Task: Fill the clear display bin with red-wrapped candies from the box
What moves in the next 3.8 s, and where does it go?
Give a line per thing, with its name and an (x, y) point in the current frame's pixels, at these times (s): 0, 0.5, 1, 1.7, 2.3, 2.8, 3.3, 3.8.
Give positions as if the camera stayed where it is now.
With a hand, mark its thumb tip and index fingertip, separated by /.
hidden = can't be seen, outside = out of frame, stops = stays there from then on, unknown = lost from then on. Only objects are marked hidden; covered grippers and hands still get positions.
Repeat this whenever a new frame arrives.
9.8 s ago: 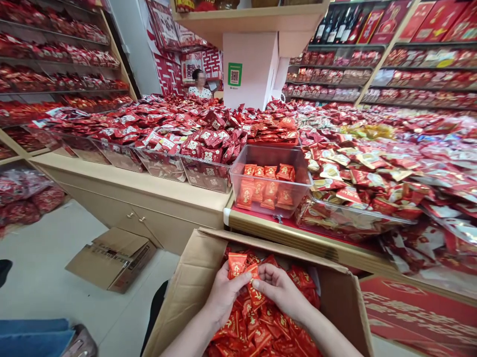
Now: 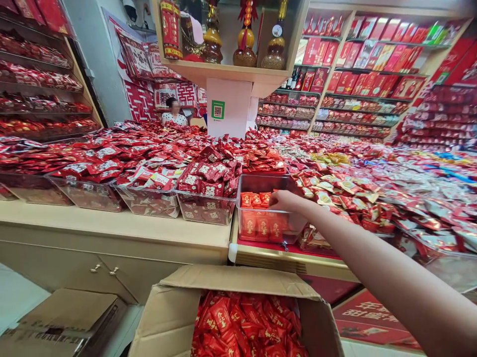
red-wrapped candy with gold lettering: hidden hidden (279, 200) (270, 266) (279, 218) (282, 200) stops
right hand: (270, 208)/(273, 208) (277, 211)/(276, 210) (283, 196)/(283, 197) (287, 246)/(289, 252) (272, 211)/(276, 211) (282, 203)/(280, 204) (251, 310)/(244, 309) (264, 309)/(264, 319)

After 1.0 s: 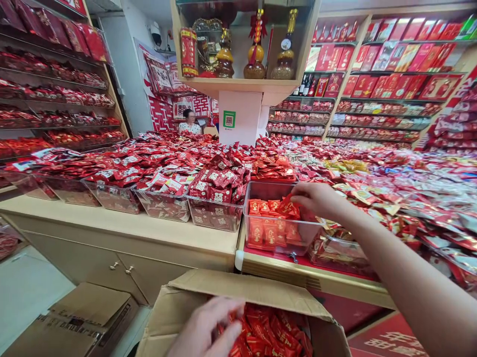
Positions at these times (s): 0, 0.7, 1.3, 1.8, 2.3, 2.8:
red-wrapped candy with gold lettering: (288, 206) (273, 272) (287, 225) (292, 207) stops
right hand: (292, 202)/(292, 204) (290, 254)/(293, 260) (282, 218)/(286, 218) (290, 210)/(288, 211) (259, 320)/(251, 317) (270, 318)/(270, 329)

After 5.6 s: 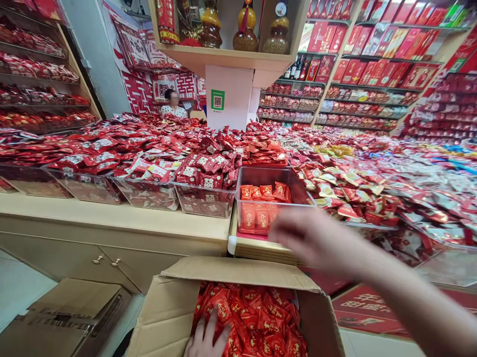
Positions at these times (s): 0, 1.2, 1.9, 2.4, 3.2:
red-wrapped candy with gold lettering: hidden (253, 338) (263, 334) (262, 339) (279, 329)
stack of red-wrapped candies: hidden (233, 329) outside outside outside
left hand: outside/(227, 323) (246, 320)/(243, 303) (249, 351)/(251, 343) (253, 349)/(249, 338) (246, 323)/(259, 328)
right hand: (272, 236)/(269, 243) (257, 317)/(253, 328) (269, 320)/(272, 323) (265, 314)/(263, 317) (291, 314)/(286, 311)

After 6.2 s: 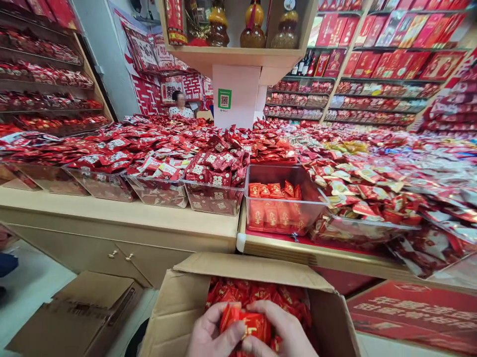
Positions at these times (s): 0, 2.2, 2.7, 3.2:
right hand: (247, 340)/(247, 314) (261, 209)/(263, 208) (254, 184)/(260, 190) (243, 355)/(246, 345)

